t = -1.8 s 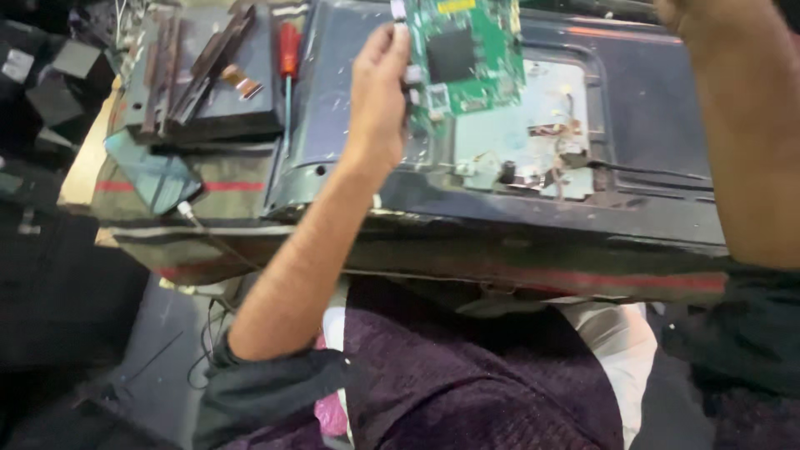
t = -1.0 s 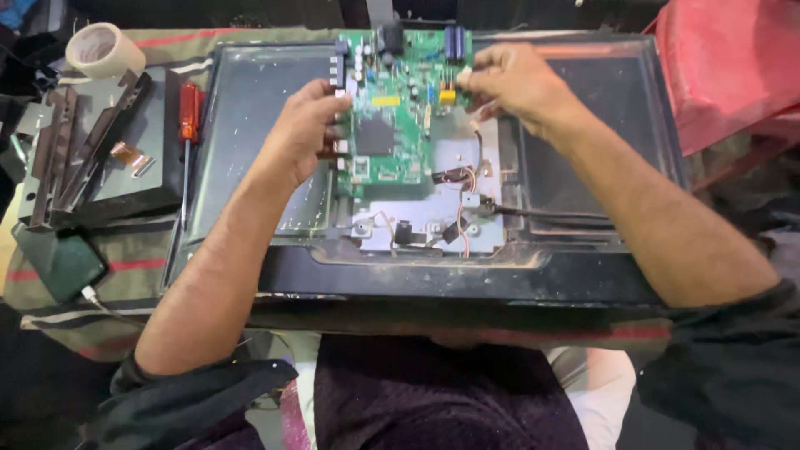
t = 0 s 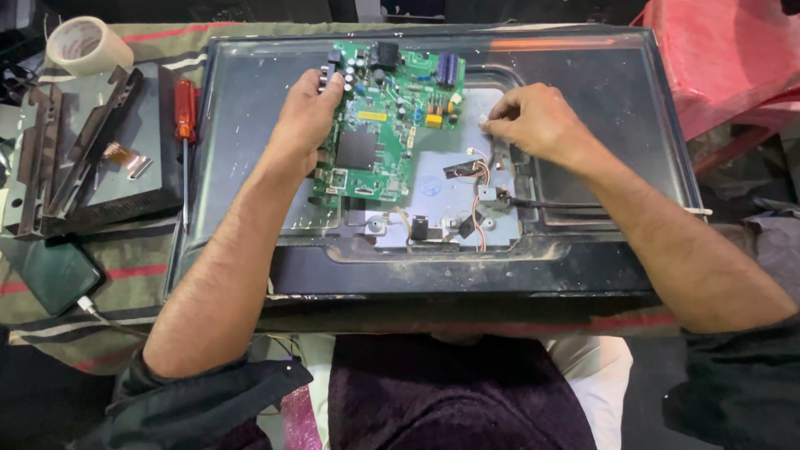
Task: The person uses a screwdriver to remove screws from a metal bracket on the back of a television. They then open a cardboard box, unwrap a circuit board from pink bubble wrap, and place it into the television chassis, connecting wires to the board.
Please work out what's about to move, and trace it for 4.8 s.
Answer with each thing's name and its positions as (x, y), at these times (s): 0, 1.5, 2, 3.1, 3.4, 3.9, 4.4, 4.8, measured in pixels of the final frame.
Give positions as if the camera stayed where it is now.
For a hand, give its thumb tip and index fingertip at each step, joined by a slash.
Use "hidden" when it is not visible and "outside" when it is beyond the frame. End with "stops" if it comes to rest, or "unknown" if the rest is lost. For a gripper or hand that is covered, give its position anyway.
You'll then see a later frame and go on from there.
green circuit board: (380, 125) (395, 136) (397, 130) stops
black power cable with white plug: (485, 126) (483, 114) (489, 103) (485, 98) (483, 98) (478, 102) (485, 99) (486, 102)
left hand: (338, 76)/(345, 85) (360, 82)/(364, 92) (358, 78)/(365, 87) (359, 90)/(362, 99) stops
right hand: (487, 127)/(495, 126) (489, 123)/(494, 119) (488, 116)/(483, 115) (488, 108)/(487, 113) (485, 110)/(483, 106) (480, 112)/(480, 107) (485, 111)/(481, 106) (493, 107)/(485, 117)

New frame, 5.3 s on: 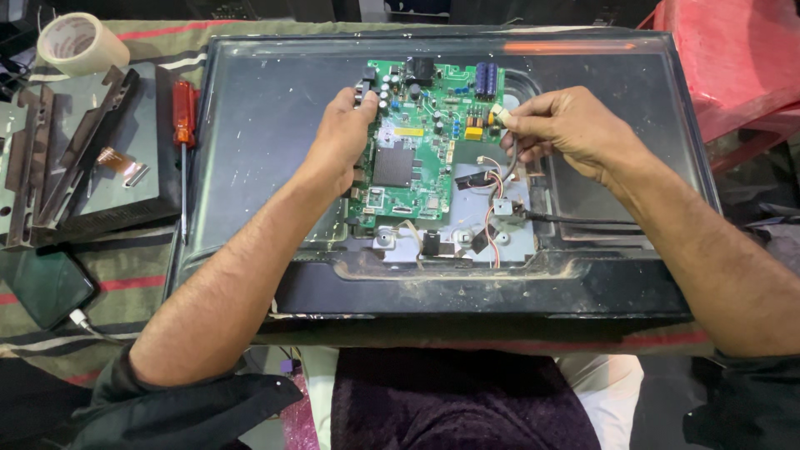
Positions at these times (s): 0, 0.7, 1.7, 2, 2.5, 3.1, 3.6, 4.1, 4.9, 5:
green circuit board: (416, 141) (416, 139) (403, 134) (404, 134) (407, 131) (419, 138) (423, 138) (427, 140) (436, 154) (431, 156)
black power cable with white plug: (501, 114) (501, 113) (492, 116) (492, 123) (496, 113) (498, 110) (498, 112) (500, 114) (491, 132) (491, 132)
left hand: (372, 93)/(380, 102) (377, 85)/(377, 68) (367, 73)/(376, 65) (368, 73)/(379, 63) (371, 70)/(379, 59) (358, 64)/(376, 78) (374, 76)/(380, 86) (380, 83)/(385, 86) (409, 114)/(380, 71) (421, 123)/(383, 64)
right hand: (507, 119)/(503, 127) (508, 119)/(503, 127) (505, 130)/(495, 107) (501, 127)/(486, 111) (504, 114)/(493, 105) (503, 109)/(508, 91) (504, 111)/(504, 97) (505, 113)/(506, 101) (432, 256)/(440, 232) (433, 257)/(440, 237)

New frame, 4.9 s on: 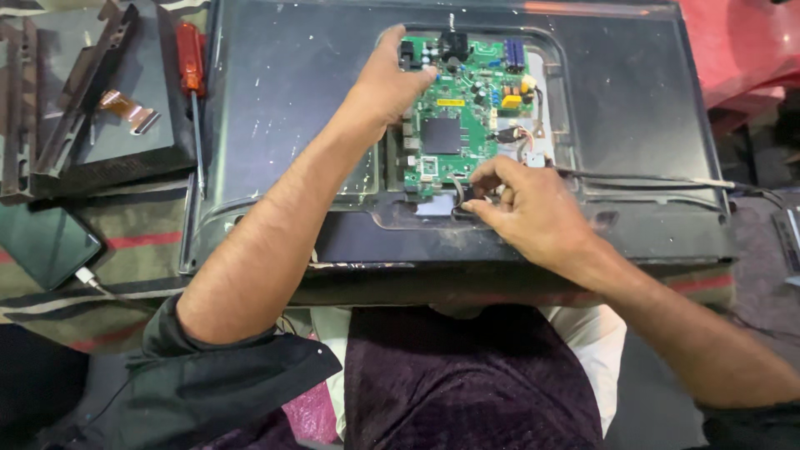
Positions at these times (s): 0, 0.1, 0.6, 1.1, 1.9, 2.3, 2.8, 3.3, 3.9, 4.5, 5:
left hand: (435, 69)/(404, 24) (451, 78)/(413, 13) (454, 211)/(450, 184) (417, 189)/(398, 171) (431, 180)/(404, 97) (435, 179)/(414, 107) (433, 181)/(408, 111) (433, 182)/(408, 116) (429, 181)/(413, 139) stops
right hand: (468, 208)/(475, 185) (468, 210)/(473, 190) (471, 205)/(471, 183) (467, 203)/(470, 191) (475, 204)/(476, 195) (475, 204)/(475, 193) (475, 201)/(476, 193) (469, 213)/(481, 199) (451, 209)/(475, 197) stops

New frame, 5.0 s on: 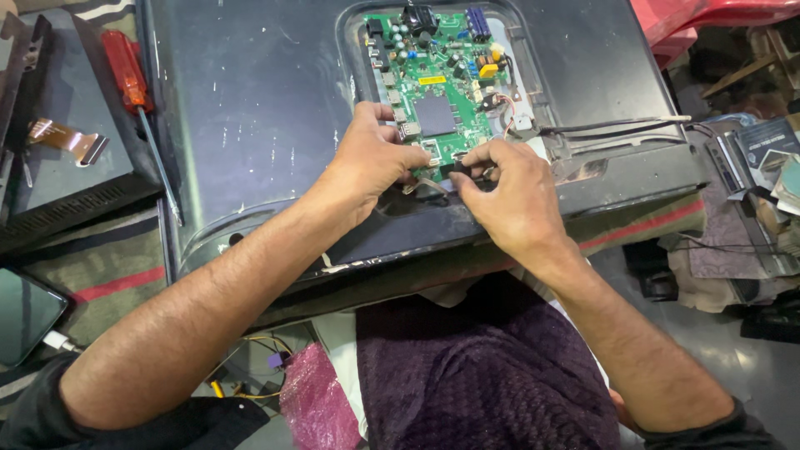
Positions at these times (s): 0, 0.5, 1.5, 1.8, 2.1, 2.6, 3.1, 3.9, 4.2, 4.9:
green circuit board: (442, 90) (443, 89) (441, 88) (440, 87) (442, 84) (447, 81) (450, 78) (456, 76) stops
left hand: (428, 156)/(397, 115) (430, 157)/(400, 114) (414, 156)/(399, 113) (411, 154)/(407, 117) (412, 155)/(404, 117) (411, 160)/(403, 118) (413, 160)/(407, 119) (415, 162)/(411, 118) stops
right hand: (456, 180)/(470, 164) (457, 179)/(471, 165) (486, 165)/(485, 170) (480, 170)/(478, 177) (466, 173)/(471, 180) (469, 166)/(473, 178) (474, 168)/(471, 177) (474, 171)/(469, 181) (474, 169)/(472, 185) (478, 162)/(476, 180)

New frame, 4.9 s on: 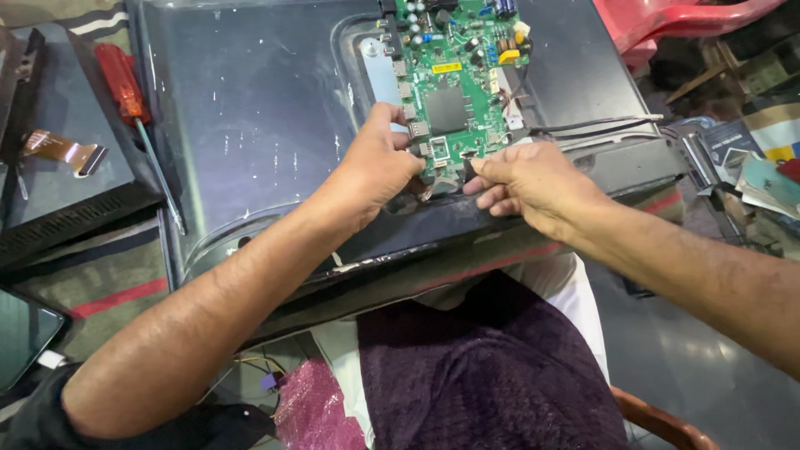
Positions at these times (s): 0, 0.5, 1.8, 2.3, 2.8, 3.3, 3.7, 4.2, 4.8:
green circuit board: (456, 79) (454, 79) (447, 86) (437, 93) stops
thin wire bundle with small white plug: (444, 181) (444, 181) (444, 181) (444, 181) (444, 181) (444, 181) (444, 181) (437, 168) (448, 153)
left hand: (422, 163)/(414, 121) (423, 160)/(415, 121) (422, 159)/(412, 122) (415, 164)/(405, 129) (410, 166)/(400, 130) (408, 162)/(388, 108) (397, 145)/(379, 110) (399, 139)/(387, 119) (408, 133)/(392, 119)
right hand: (477, 162)/(475, 179) (486, 165)/(479, 172) (502, 153)/(495, 136) (479, 168)/(463, 153) (484, 159)/(472, 149) (511, 134)/(506, 120) (501, 134)/(495, 124) (446, 181)/(435, 159) (459, 155)/(440, 143)

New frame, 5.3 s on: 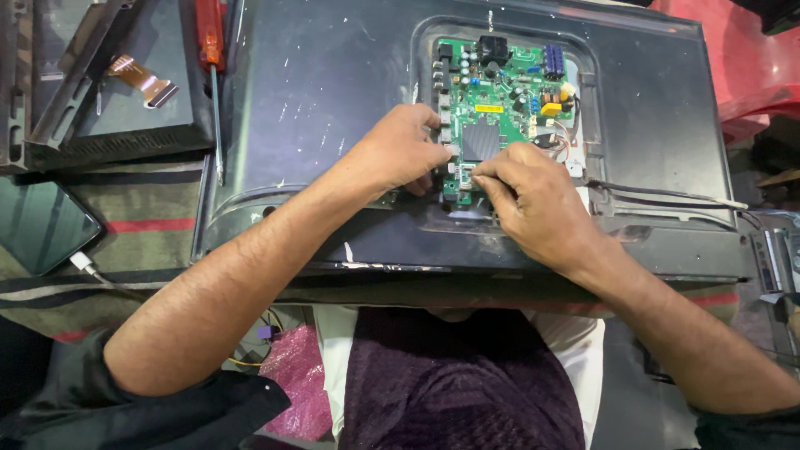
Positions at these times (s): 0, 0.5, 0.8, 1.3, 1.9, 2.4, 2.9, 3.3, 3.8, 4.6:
right hand: (479, 185)/(479, 178) (475, 188)/(474, 178) (475, 186)/(473, 177) (474, 186)/(474, 178) (476, 192)/(475, 180) (476, 192)/(475, 181) (484, 188)/(476, 178) (485, 192)/(476, 184) (473, 217)/(468, 189) (494, 220)/(472, 191)

